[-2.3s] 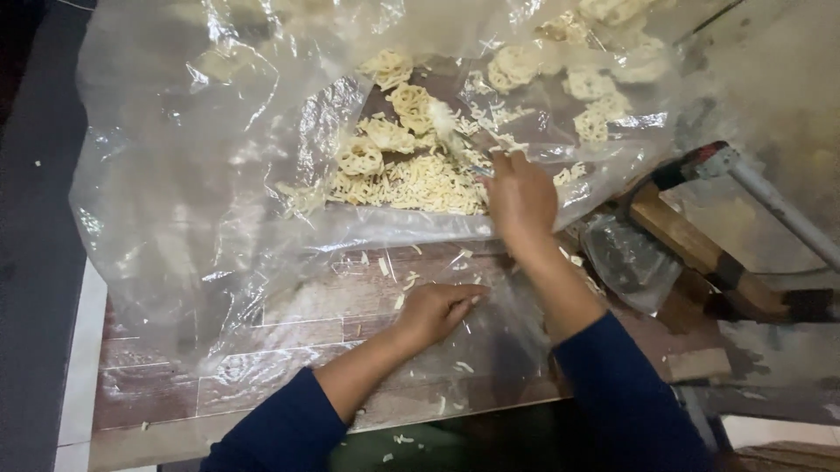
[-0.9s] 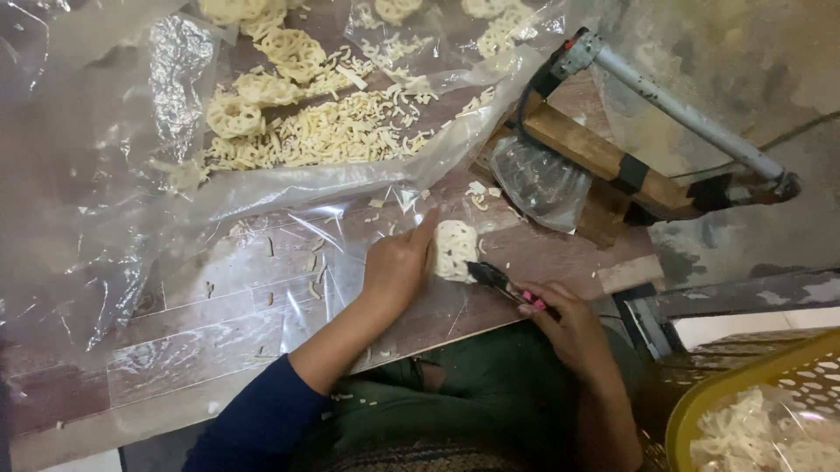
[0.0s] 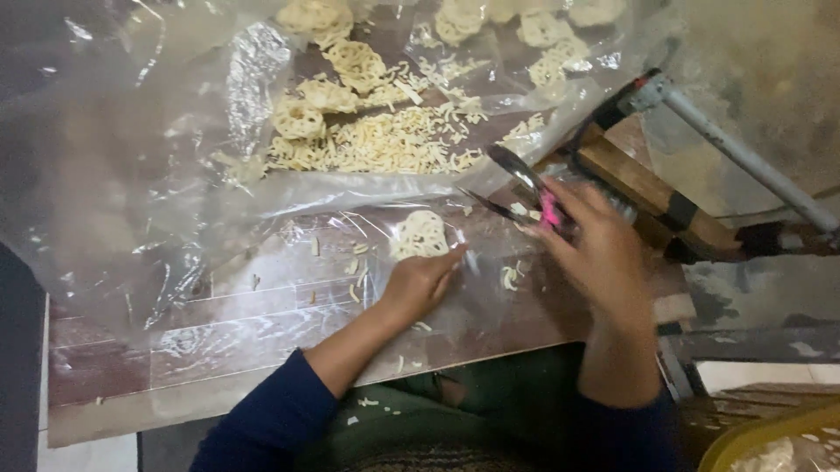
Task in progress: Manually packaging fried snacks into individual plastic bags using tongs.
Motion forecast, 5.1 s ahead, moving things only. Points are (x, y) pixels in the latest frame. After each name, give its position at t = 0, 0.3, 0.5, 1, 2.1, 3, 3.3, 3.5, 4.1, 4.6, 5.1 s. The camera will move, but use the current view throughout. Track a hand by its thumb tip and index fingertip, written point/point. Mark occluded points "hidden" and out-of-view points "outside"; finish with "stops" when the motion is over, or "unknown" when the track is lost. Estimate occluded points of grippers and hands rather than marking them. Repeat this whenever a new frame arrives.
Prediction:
metal tongs with pink band: (522, 199) (366, 130) (350, 115) (537, 267) (522, 290) (535, 268) (498, 241) (496, 227) (519, 217) (395, 147) (402, 141)
small clear plastic bag: (440, 262) (444, 274) (438, 275) (439, 247) (459, 263) (454, 250) (452, 242) (449, 239) (436, 232) (431, 262) (410, 260)
round lattice cracker: (421, 236) (421, 242) (418, 240) (410, 213) (415, 251) (412, 223) (403, 223) (401, 219) (399, 241) (417, 314) (401, 309)
round lattice cracker: (327, 96) (327, 96) (319, 99) (484, 220) (478, 253) (468, 243) (441, 231) (439, 227) (434, 227) (424, 257) (405, 253)
round lattice cracker: (298, 119) (298, 119) (298, 119) (298, 119) (298, 119) (298, 119) (298, 119) (298, 119) (298, 119) (298, 119) (339, 114)
left hand: (450, 266)/(464, 246) (452, 276)/(465, 260) (447, 276)/(461, 258) (428, 228)/(442, 202) (411, 239)/(390, 203) (408, 247)/(412, 206) (409, 259)/(418, 212) (400, 255)/(405, 214) (405, 253)/(395, 215) (399, 304)/(412, 256) (384, 297)/(392, 255)
right hand: (535, 234)/(545, 181) (395, 124)/(386, 106) (378, 115)/(381, 112) (541, 290)/(547, 265) (526, 318)/(527, 295) (561, 294)/(549, 267) (535, 257)/(534, 257) (530, 239)/(540, 240) (554, 230)/(540, 199) (413, 163)/(419, 135) (421, 163)/(422, 136)

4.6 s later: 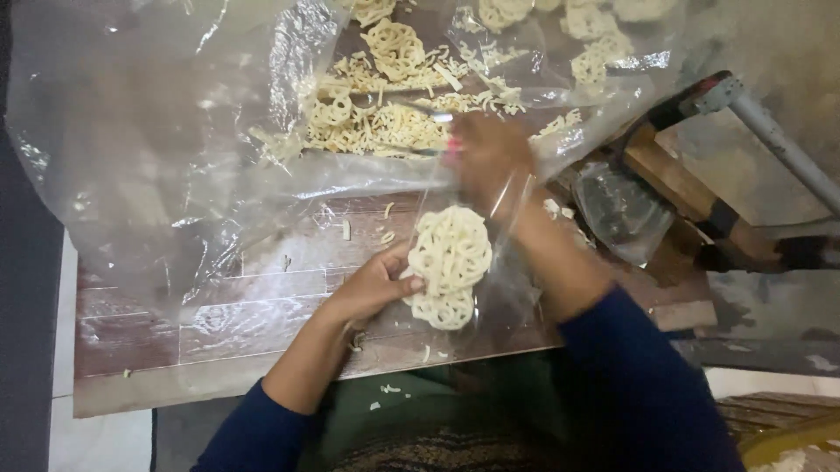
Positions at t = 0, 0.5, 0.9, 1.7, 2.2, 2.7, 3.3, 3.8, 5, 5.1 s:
metal tongs with pink band: (430, 132) (437, 127) (589, 205) (568, 253) (596, 262) stops
small clear plastic bag: (459, 252) (436, 249) (453, 270) (492, 256) (549, 291) (591, 283) (623, 267) (631, 267) (719, 216) (717, 215)
round lattice cracker: (442, 303) (425, 297) (432, 311) (471, 287) hidden hidden hidden hidden (670, 256) (669, 255)
round lattice cracker: (451, 246) (430, 241) (452, 263) (482, 254) hidden hidden hidden hidden (701, 230) (700, 229)
round lattice cracker: (329, 108) (377, 95) (519, 192) (517, 236) hidden hidden hidden hidden (779, 200) (777, 199)
left hand: (427, 291)/(439, 244) (410, 284)/(417, 243) (418, 296)/(422, 255) (473, 282)/(466, 244) (549, 310)/(551, 262) (584, 242)/(589, 242) (635, 223)/(617, 222) (645, 227)/(627, 220) (729, 143)/(721, 141) (727, 142)/(721, 140)
right hand: (448, 150)/(455, 122) (455, 151)/(457, 123) (626, 222)/(604, 201) (565, 278)/(578, 245) (570, 277)/(574, 270) (649, 266)/(633, 266) (718, 270)/(703, 263) (684, 258)/(680, 254) (815, 221)/(810, 222) (812, 218)/(804, 218)

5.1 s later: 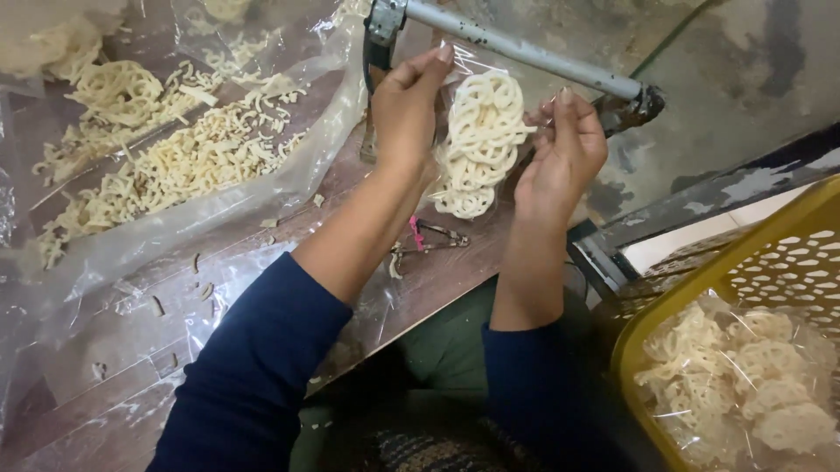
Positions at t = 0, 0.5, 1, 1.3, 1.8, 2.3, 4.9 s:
small clear plastic bag: (486, 134) (487, 134) (447, 207) (380, 222) (353, 238) (400, 282) (750, 341)
left hand: (443, 58)/(449, 54) (447, 57)/(453, 54) (453, 179)/(448, 172) (351, 170)/(348, 177) (303, 197)/(303, 198) (420, 268)/(400, 239) (277, 298)/(269, 264)
right hand: (568, 97)/(564, 99) (572, 98)/(569, 99) (461, 169)/(459, 177) (520, 199)/(511, 204) (475, 220)/(472, 228) (435, 286)/(457, 243) unknown

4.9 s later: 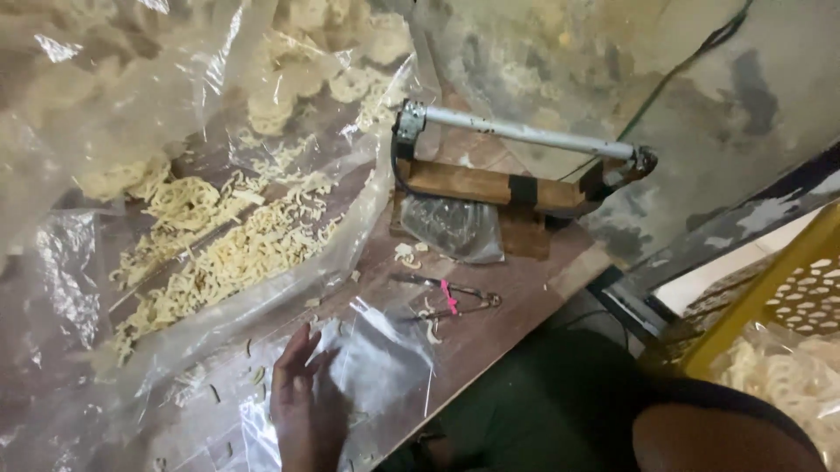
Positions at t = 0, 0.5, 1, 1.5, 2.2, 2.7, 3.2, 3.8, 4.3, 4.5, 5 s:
metal tongs with pink band: (449, 298) (449, 298) (449, 298) (411, 285) (433, 293) (392, 289) (364, 332) (293, 217) (220, 199) (214, 223) (394, 300)
small clear plastic bag: (367, 370) (367, 370) (367, 370) (373, 357) (355, 366) (341, 372) (328, 394) (313, 378) (320, 365) (319, 361) (333, 381)
round lattice cracker: (185, 203) (185, 203) (185, 203) (185, 203) (185, 203) (185, 203) (185, 203) (185, 203) (174, 212) (162, 238) (320, 305)
left hand: (325, 373)/(315, 342) (309, 385)/(317, 351) (341, 359)/(328, 330) (363, 356)/(349, 349) (329, 349)/(338, 333) (306, 340)/(316, 353) (326, 334)/(327, 353) (255, 364)/(257, 337) (286, 359)/(286, 336) (285, 356)/(285, 334) (287, 346)/(288, 326)

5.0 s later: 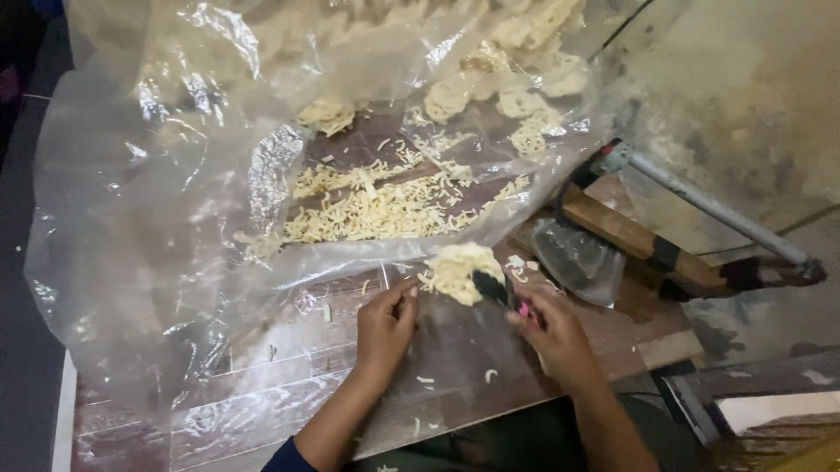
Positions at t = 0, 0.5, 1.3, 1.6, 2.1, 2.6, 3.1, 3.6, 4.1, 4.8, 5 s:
metal tongs with pink band: (507, 296) (526, 342) (482, 328) (486, 229) (356, 131) (390, 165) (532, 307) (527, 361) (539, 362) (546, 360) (552, 350)
small clear plastic bag: (453, 341) (485, 325) (434, 311) (426, 320) (424, 314) (429, 313) (418, 320) (458, 303) (476, 288) (479, 323) (484, 322)
round lattice cracker: (462, 273) (497, 321) (418, 297) (389, 294) (384, 287) (381, 288) (373, 282) (432, 280) (474, 259) (453, 315) (461, 311)
round lattice cracker: (329, 118) (329, 118) (329, 118) (329, 118) (329, 118) (347, 142) (495, 259) (486, 316) (485, 307) (494, 332) (502, 332)
left hand: (415, 296)/(420, 280) (481, 304)/(487, 277) (442, 322)/(454, 298) (433, 316)/(438, 291) (440, 320)/(443, 291) (436, 326)/(444, 294) (407, 296)/(413, 266) (475, 310)/(490, 285) (528, 371)/(557, 347) (430, 303)/(461, 272) (432, 300)/(451, 289)
right hand: (512, 317)/(514, 290) (528, 361)/(524, 335) (488, 344)/(482, 322) (486, 253)/(494, 208) (386, 131)/(380, 116) (409, 176)/(405, 162) (545, 334)/(538, 309) (528, 384)/(520, 351) (531, 379)/(532, 371) (555, 375)/(537, 344) (579, 371)/(553, 334)

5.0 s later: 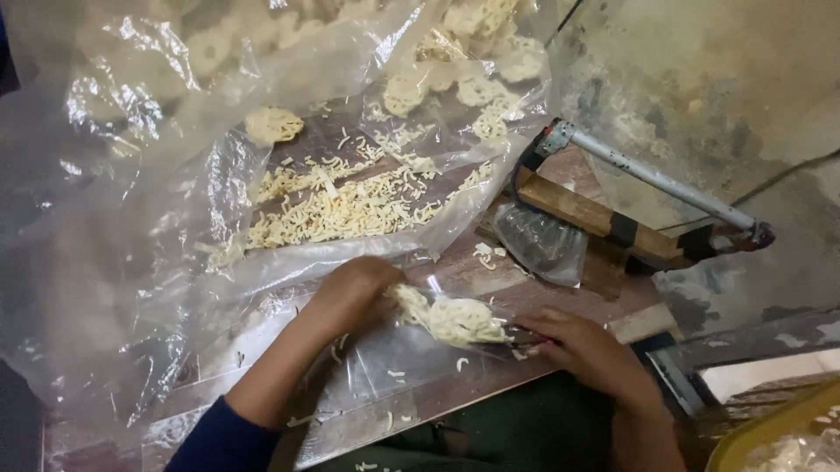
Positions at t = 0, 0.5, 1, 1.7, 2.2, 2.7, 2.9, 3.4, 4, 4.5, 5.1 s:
metal tongs with pink band: (512, 336) (488, 330) (441, 267) (311, 140) (417, 203) (521, 260) (524, 278) (529, 315) (515, 305) (514, 303) (537, 306)
small clear plastic bag: (444, 315) (434, 343) (402, 334) (410, 343) (392, 331) (403, 335) (406, 345) (416, 347) (432, 345) (440, 319) (509, 351)
round lattice cracker: (411, 305) (412, 375) (388, 369) (393, 385) (389, 369) (391, 377) (389, 382) (382, 377) (403, 378) (429, 358) hidden
round lattice cracker: (463, 323) (434, 341) (398, 328) (402, 337) (390, 319) (403, 330) (410, 337) (412, 341) (427, 343) (438, 324) hidden
round lattice cracker: (273, 126) (273, 126) (273, 126) (276, 137) (354, 174) (464, 222) (460, 265) (467, 327) (454, 328) (446, 290) (513, 343)
left hand: (391, 298)/(409, 285) (410, 381)/(426, 339) (398, 356)/(401, 320) (389, 357)/(407, 328) (383, 333)/(392, 306) (390, 349)/(404, 321) (396, 363)/(415, 319) (410, 372)/(422, 321) (438, 366)/(439, 316) (429, 322)/(427, 287) (493, 313)/(497, 329)
right hand: (541, 354)/(515, 320) (505, 336)/(500, 328) (457, 281)/(442, 258) (329, 140)/(320, 121) (429, 220)/(423, 196) (540, 277)/(535, 258) (547, 296)/(533, 279) (554, 321)/(531, 309) (537, 313)/(518, 291) (520, 335)/(529, 286) (530, 322)/(523, 314)

